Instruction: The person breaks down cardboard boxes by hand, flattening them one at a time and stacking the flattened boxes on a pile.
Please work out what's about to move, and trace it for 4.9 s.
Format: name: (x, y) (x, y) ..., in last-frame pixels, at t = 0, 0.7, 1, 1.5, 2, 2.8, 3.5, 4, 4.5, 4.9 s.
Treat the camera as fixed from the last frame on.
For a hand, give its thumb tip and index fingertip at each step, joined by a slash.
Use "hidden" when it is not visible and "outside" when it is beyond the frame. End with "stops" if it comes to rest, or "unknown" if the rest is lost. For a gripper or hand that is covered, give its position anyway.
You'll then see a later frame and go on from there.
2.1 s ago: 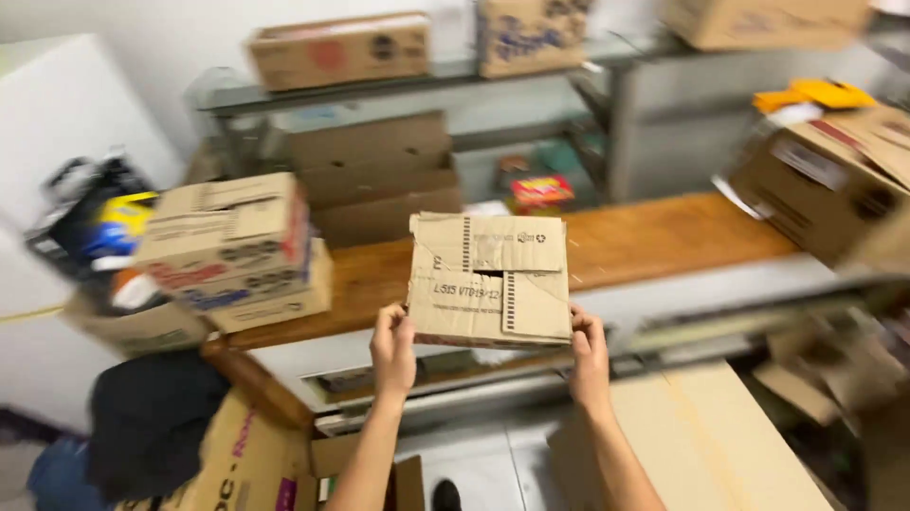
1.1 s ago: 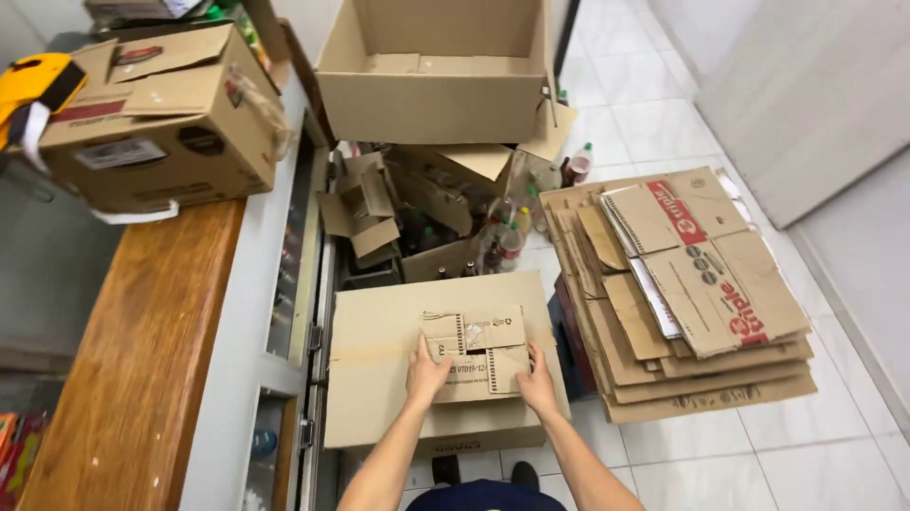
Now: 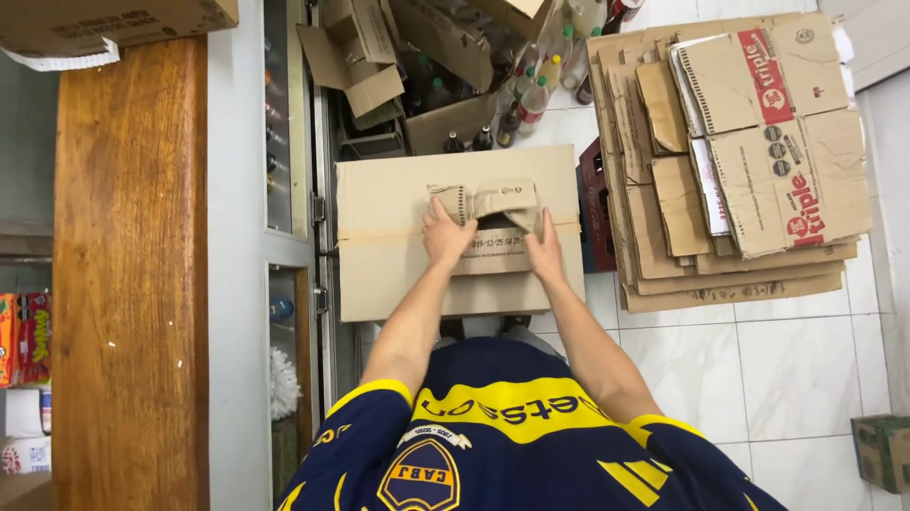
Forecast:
cardboard box with red Triple print: (486, 227) (479, 211) (482, 216) (481, 221) (482, 213) (488, 202) (683, 164) (687, 150) (684, 151) (731, 121)
left hand: (474, 221)/(432, 198) (356, 207)/(411, 206) (422, 190)/(404, 180) (475, 226)/(425, 183) (404, 198)/(420, 200) (370, 175)/(375, 170) (638, 176)/(627, 152) (686, 167)/(665, 126) (686, 164)/(657, 130) (563, 270)/(556, 261)
right hand: (522, 237)/(545, 203) (597, 205)/(555, 209) (550, 201)/(553, 187) (483, 252)/(534, 194) (583, 215)/(549, 201) (548, 247)/(556, 243) (747, 243)/(757, 235) (792, 221)/(841, 198) (774, 215)/(807, 199) (643, 229)/(669, 246)

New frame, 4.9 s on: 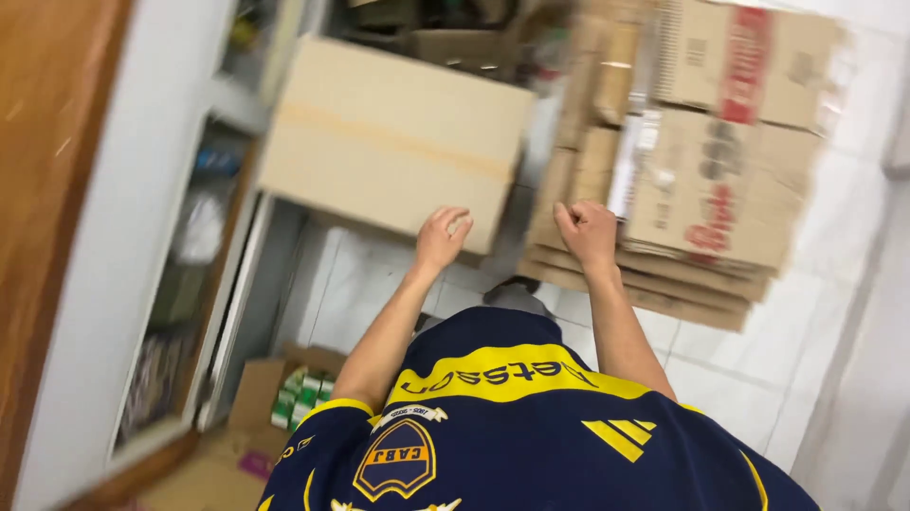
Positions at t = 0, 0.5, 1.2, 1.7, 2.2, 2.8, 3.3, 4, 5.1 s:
cardboard box with red Triple print: hidden outside outside outside outside outside (269, 137) (413, 156) (408, 142)
left hand: (472, 219)/(470, 209) (331, 343)/(337, 341) (103, 466)/(106, 461) outside outside outside (162, 194)/(154, 173) (379, 139)/(348, 112) (307, 69)/(337, 91)
right hand: (558, 203)/(576, 229) (340, 290)/(365, 287) (59, 360)/(81, 344) outside outside outside (325, 143)/(331, 117) (442, 180)/(469, 156) (496, 162)/(473, 150)

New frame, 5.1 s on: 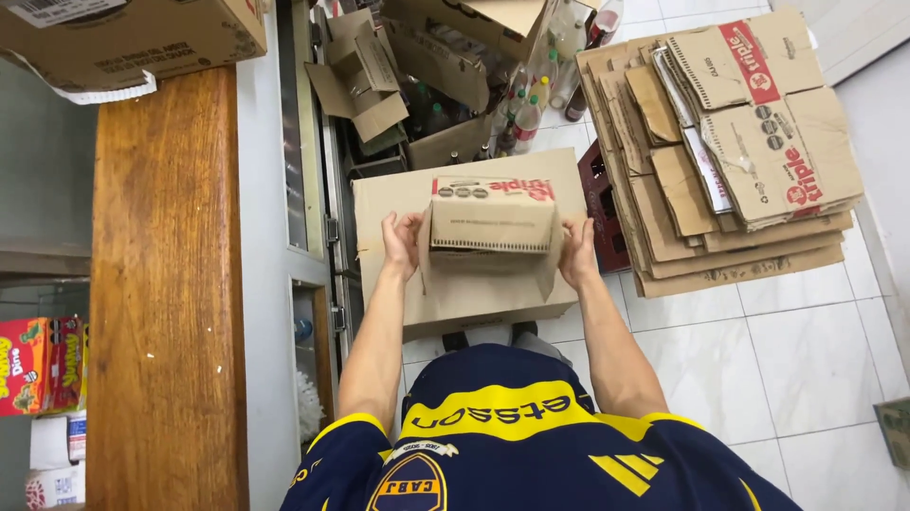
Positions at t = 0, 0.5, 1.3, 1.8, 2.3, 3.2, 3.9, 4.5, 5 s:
cardboard box with red Triple print: (491, 234) (485, 233) (486, 228) (506, 238) (511, 229) (529, 196) (638, 155) (743, 119) (728, 120)
left hand: (391, 210)/(421, 217) (474, 226)/(412, 194) (409, 213)/(430, 215) (391, 199)/(382, 191) (415, 181)/(412, 157) (430, 139)/(403, 107) (569, 170)/(554, 151) (706, 111)/(676, 76) (707, 127)/(684, 93)
right hand: (593, 216)/(555, 216) (506, 245)/(551, 189) (571, 234)/(546, 217) (573, 248)/(575, 246) (584, 253)/(586, 249) (601, 244)/(603, 243) (695, 242)/(722, 235) (789, 197)/(880, 190) (778, 197)/(814, 178)

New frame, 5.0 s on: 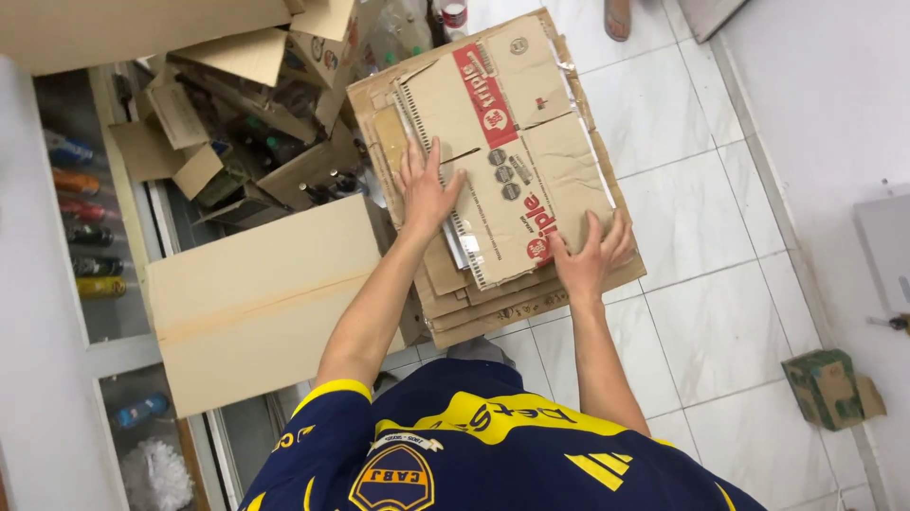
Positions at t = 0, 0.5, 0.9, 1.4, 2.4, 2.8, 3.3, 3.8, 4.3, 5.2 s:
cardboard box with blue Triple print: hidden hidden outside outside outside outside outside (191, 424) (262, 323) (270, 293)
left hand: (465, 174)/(437, 138) (346, 349)/(334, 340) (304, 510)/(302, 506) outside outside outside outside (173, 462)/(141, 456) (244, 326)/(203, 316) (226, 278)/(225, 264)
right hand: (553, 236)/(587, 211) (406, 293)/(431, 299) (287, 450)/(305, 438) outside outside outside outside (259, 385)/(247, 349) (314, 322)/(324, 282) (319, 292)/(336, 261)

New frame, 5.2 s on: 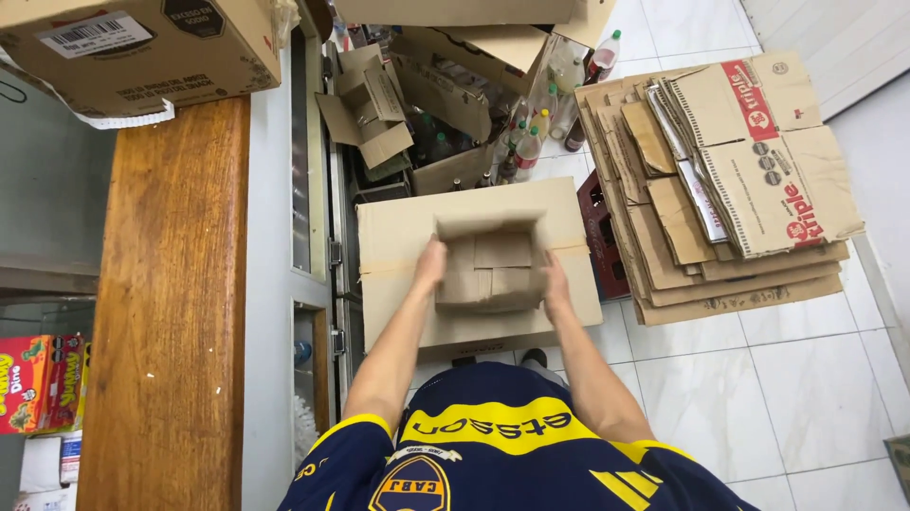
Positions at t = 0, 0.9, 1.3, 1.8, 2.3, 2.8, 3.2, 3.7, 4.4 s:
cardboard box with blue Triple print: (489, 263) (490, 257) (486, 253) (481, 241) (478, 230) (531, 218) (654, 184) (791, 144) (802, 130)
left hand: (446, 243)/(433, 233) (469, 244)/(413, 225) (478, 248)/(426, 204) (409, 214)/(428, 216) (398, 213)/(393, 200) (453, 233)/(444, 242) (550, 181)/(540, 170) (675, 142)/(635, 123) (685, 149)/(657, 117)
right hand: (541, 269)/(548, 247) (511, 258)/(552, 221) (487, 279)/(536, 222) (562, 249)/(541, 238) (523, 278)/(531, 271) (581, 271)/(583, 264) (705, 269)/(742, 261) (799, 244)/(853, 226) (764, 232)/(793, 223)

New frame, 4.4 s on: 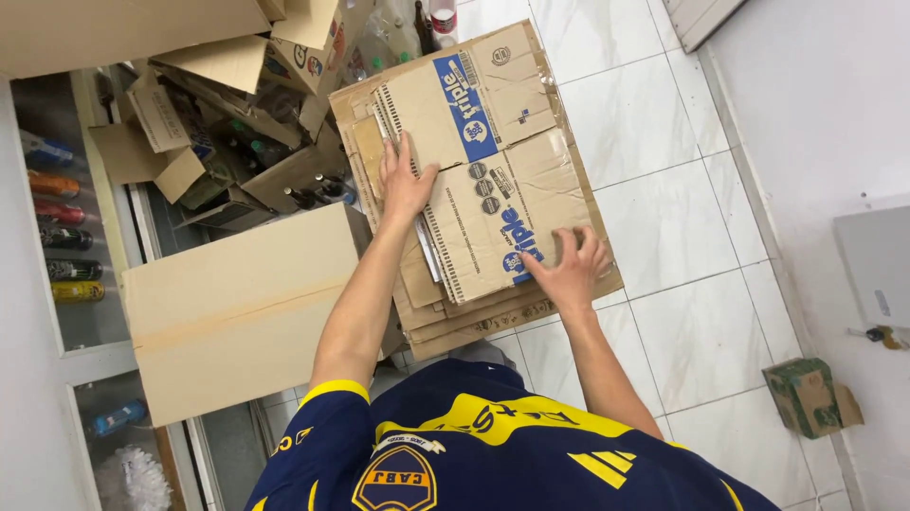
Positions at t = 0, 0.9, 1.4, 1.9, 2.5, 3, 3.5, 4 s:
small yellowish Meta cardboard box: hidden outside outside outside outside outside outside (206, 375)
left hand: (436, 167)/(404, 131) (296, 482)/(304, 475) outside outside outside outside outside (163, 408)/(121, 406)
right hand: (520, 254)/(555, 235) (262, 443)/(287, 430) outside outside outside outside outside (182, 421)/(213, 342)

